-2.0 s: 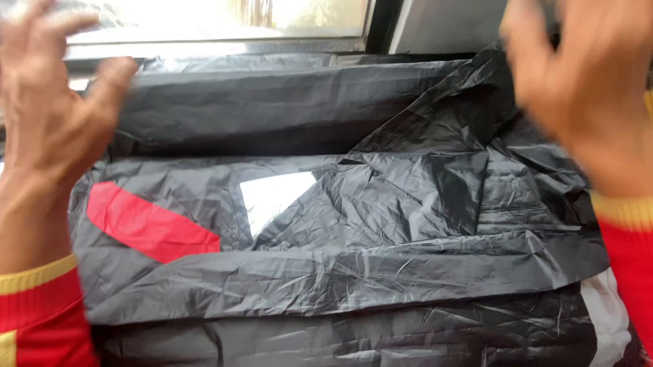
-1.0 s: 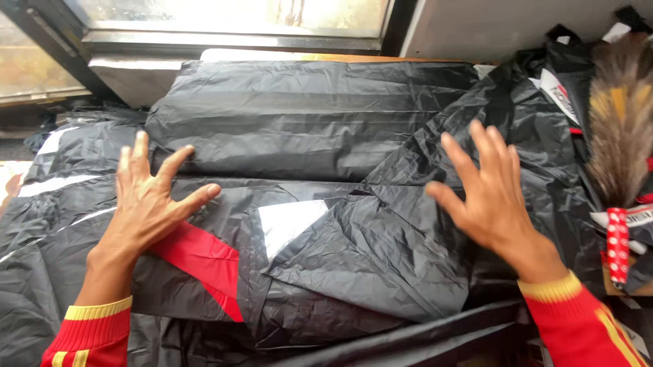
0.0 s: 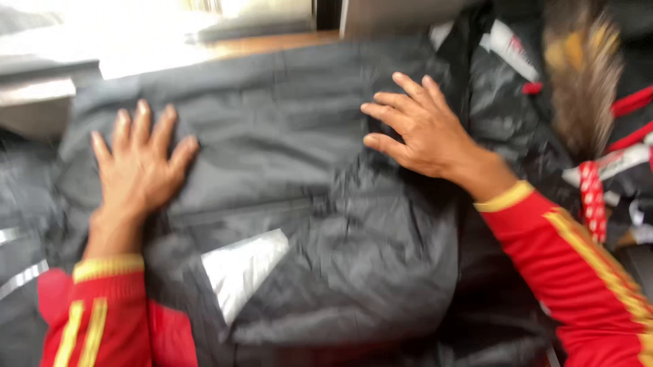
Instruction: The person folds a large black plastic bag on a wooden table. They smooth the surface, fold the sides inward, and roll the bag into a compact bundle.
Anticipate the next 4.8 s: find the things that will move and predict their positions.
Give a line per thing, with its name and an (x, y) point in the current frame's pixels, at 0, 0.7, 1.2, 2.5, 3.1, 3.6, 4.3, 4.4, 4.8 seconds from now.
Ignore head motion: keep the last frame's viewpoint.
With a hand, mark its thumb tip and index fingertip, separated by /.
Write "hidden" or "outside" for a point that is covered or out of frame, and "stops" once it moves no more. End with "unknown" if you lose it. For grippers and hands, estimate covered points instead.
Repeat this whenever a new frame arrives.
large black plastic bag with red and silver stripes: (291, 209) (288, 186) (301, 185) (301, 185) (301, 185) (282, 201) (318, 227) (317, 228) (328, 218)
feather duster with red polka-dot handle: (585, 107) (585, 107) (536, 77) (180, 111) (553, 79) (599, 80) stops
left hand: (193, 146)/(171, 110) (260, 199)/(246, 154) (273, 161)/(244, 120) (252, 159)/(233, 129) (241, 167)/(214, 126) (275, 180)/(251, 109) (147, 99)/(124, 81) (131, 97)/(115, 79) (92, 89)/(100, 104)
right hand: (370, 139)/(368, 103) (554, 142)/(576, 114) (522, 121)/(529, 137) (238, 162)/(224, 141) (540, 131)/(557, 103) (350, 82)/(360, 47) (388, 107)/(399, 68) stops

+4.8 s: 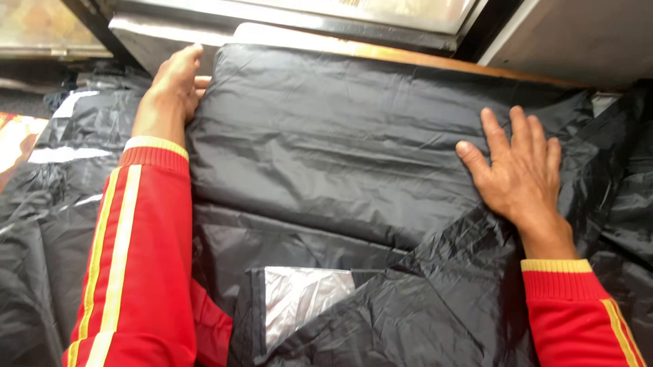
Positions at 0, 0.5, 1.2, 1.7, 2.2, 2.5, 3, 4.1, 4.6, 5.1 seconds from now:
large black plastic bag with red and silver stripes: (367, 229) (355, 237) (350, 244) (358, 233) (355, 240) (353, 235) (341, 241) (374, 218) (393, 245) (362, 249)
left hand: (204, 44)/(205, 58) (176, 37)/(163, 42) (409, 136)/(408, 99) (292, 80)/(273, 50) (289, 84)/(271, 53) (289, 85)/(270, 55) (281, 83)/(261, 50) (306, 67)/(285, 37) (280, 103)/(267, 100) outside/(102, 365)
right hand: (464, 147)/(488, 113) (465, 154)/(490, 117) (466, 146)/(487, 111) (462, 140)/(486, 108) (366, 101)/(395, 62) (420, 81)/(442, 40) (458, 108)/(488, 77) (514, 118)/(569, 93) (535, 120)/(584, 85) unknown

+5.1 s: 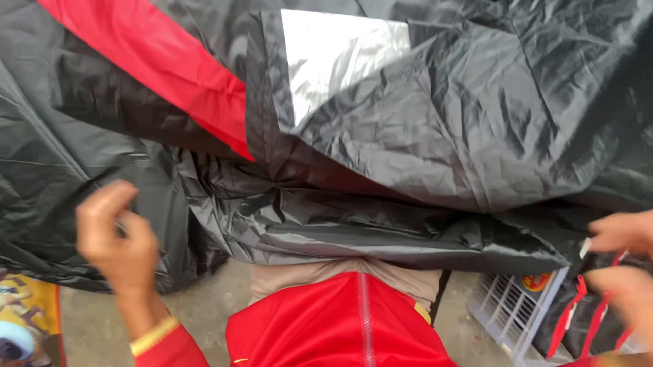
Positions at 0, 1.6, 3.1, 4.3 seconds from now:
large black plastic bag with red and silver stripes: (367, 92) (325, 128) (303, 32) outside

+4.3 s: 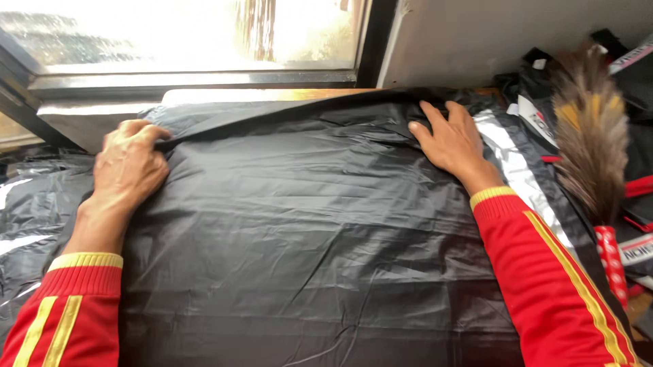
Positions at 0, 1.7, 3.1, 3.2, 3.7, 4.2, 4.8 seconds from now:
large black plastic bag with red and silver stripes: (316, 234) (311, 204) (305, 250) (302, 246) (292, 223) (302, 212) (303, 243)
left hand: (148, 160)/(165, 136) (187, 131)/(179, 116) (195, 237)/(186, 225) (217, 183)/(210, 176) (225, 127)/(217, 126) (238, 141)/(229, 121) (226, 304)/(207, 261)
right hand: (414, 122)/(425, 99) (373, 135)/(387, 102) (407, 242)/(417, 203) (395, 205)/(407, 168) (351, 173)/(366, 143) (357, 176)/(372, 140) (247, 338)/(275, 270)

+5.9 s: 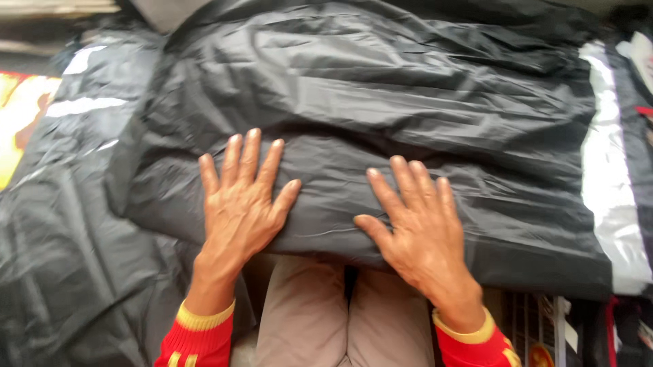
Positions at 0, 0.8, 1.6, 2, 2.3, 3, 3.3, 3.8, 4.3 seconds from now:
large black plastic bag with red and silver stripes: (367, 143) (377, 127) (371, 141) (372, 134) (375, 133) (367, 129) (404, 133) (356, 148) (360, 139)
left hand: (296, 187)/(278, 144) (339, 136)/(319, 116) (255, 111)/(244, 70) (251, 105)/(237, 79) (293, 91)/(269, 59) (296, 96)/(279, 60) (297, 96)/(284, 61) (268, 96)/(250, 67) (207, 81)/(213, 63)
right hand: (364, 223)/(378, 174) (335, 180)/(358, 127) (484, 167)/(513, 132) (453, 150)/(489, 106) (294, 140)/(319, 87) (470, 102)/(515, 75) (255, 184)/(290, 124) (447, 171)/(477, 129) (472, 180)/(514, 146)

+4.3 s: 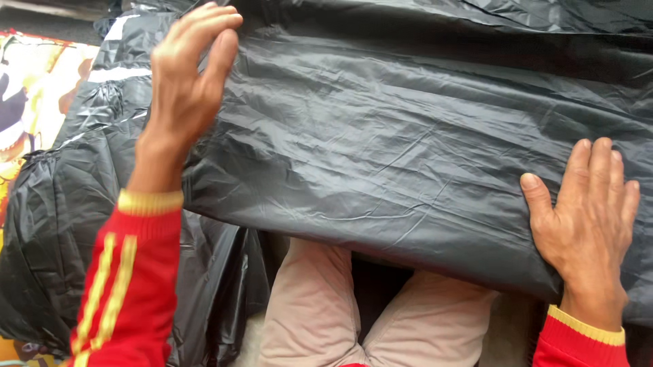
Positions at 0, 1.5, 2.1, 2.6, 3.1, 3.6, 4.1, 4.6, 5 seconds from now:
large black plastic bag with red and silver stripes: (398, 122) (443, 117) (425, 117) (421, 116) (414, 114) (410, 110) (411, 112) (401, 109) (401, 109)
left hand: (238, 44)/(245, 23) (297, 149)/(285, 96) (399, 72)/(397, 40) (396, 74)/(393, 38) (393, 78)/(393, 36) (390, 80)/(392, 37) (390, 76)/(395, 33) outside outside
right hand: (527, 180)/(587, 145) (597, 182)/outside (443, 109)/(478, 61) (521, 81)/(580, 26) (484, 66)/(515, 27) (465, 74)/(498, 15) (563, 86)/(602, 48) outside outside

